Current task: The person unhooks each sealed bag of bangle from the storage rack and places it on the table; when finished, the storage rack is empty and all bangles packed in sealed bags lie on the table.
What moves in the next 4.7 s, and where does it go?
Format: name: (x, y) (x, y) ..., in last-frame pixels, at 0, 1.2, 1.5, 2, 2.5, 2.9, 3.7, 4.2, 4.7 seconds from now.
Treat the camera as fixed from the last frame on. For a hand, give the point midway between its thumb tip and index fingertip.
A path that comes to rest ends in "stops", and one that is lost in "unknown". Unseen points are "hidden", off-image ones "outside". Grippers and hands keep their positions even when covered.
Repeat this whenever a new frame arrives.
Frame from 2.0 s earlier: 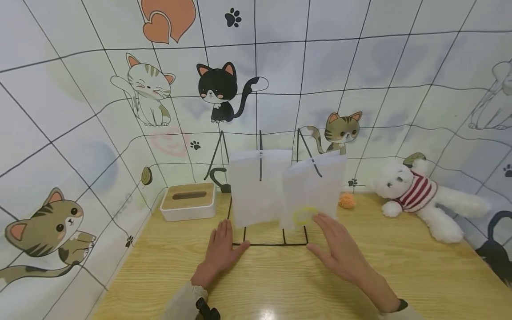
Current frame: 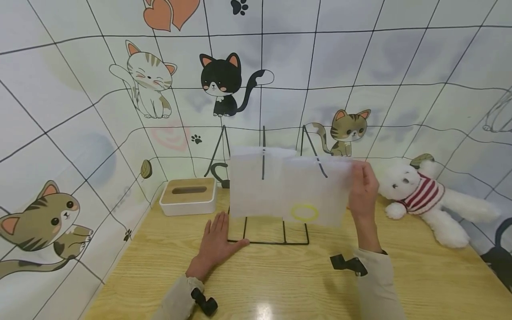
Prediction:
sealed bag with yellow bangle: (317, 191) (317, 197) (318, 200) (320, 206) (322, 206) (327, 209) (338, 209) (366, 220) (380, 241)
right hand: (356, 165) (356, 172) (356, 172) (360, 174) (363, 173) (367, 174) (389, 178) (418, 185) (426, 208)

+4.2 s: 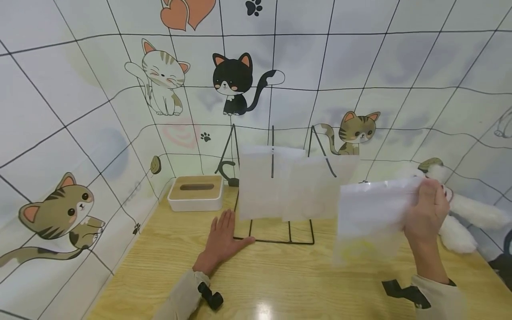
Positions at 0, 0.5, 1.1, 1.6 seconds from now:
sealed bag with yellow bangle: (374, 221) (388, 243) (397, 252) (393, 259)
right hand: (428, 187) (435, 211) (439, 218) (426, 224)

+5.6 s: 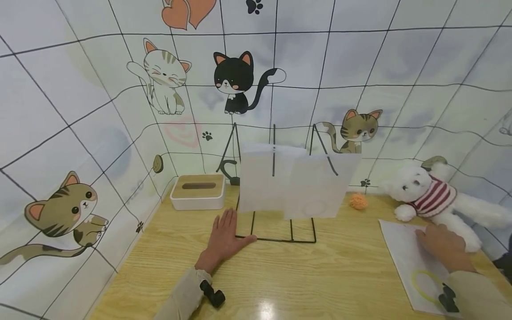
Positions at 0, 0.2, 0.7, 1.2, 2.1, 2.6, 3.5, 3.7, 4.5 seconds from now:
sealed bag with pale pink bangle: (318, 186) (318, 186) (318, 186) (318, 186) (318, 186) (319, 186) (322, 189) (323, 189) (324, 195)
right hand: (431, 240) (431, 238) (407, 219) (377, 200) (365, 174) (363, 166) (363, 172) stops

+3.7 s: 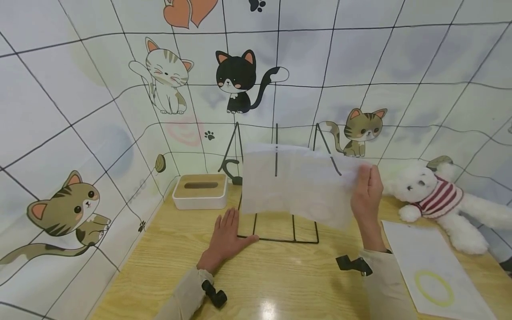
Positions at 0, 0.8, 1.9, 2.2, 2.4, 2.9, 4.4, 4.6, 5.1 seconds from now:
sealed bag with pale pink bangle: (326, 189) (327, 195) (335, 207) (336, 207) (339, 210) (348, 209) (360, 238) (360, 242) (360, 247)
right hand: (365, 171) (368, 170) (375, 174) (379, 175) (381, 176) (396, 178) (398, 205) (391, 202) (383, 207)

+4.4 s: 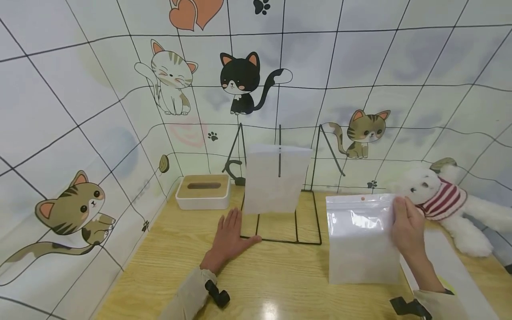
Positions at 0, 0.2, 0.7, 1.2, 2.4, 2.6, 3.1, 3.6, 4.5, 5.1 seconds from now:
sealed bag with pale pink bangle: (363, 239) (363, 244) (363, 248) (361, 258) (366, 255) stops
right hand: (401, 206) (394, 204) (386, 209) (379, 219) (383, 225) (382, 223) (382, 224) (371, 221) (311, 226) (308, 231)

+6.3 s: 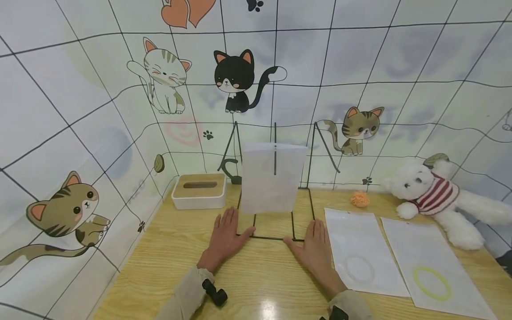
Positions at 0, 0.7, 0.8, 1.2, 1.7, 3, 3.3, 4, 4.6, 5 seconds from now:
sealed bag with white bangle: (271, 180) (271, 180) (271, 180) (271, 180) (272, 182) (272, 194) (271, 196) (269, 214) (268, 241) (261, 270)
left hand: (247, 219) (244, 206) (243, 201) (248, 179) (254, 169) (255, 170) (254, 171) (249, 185) (248, 207) (246, 222)

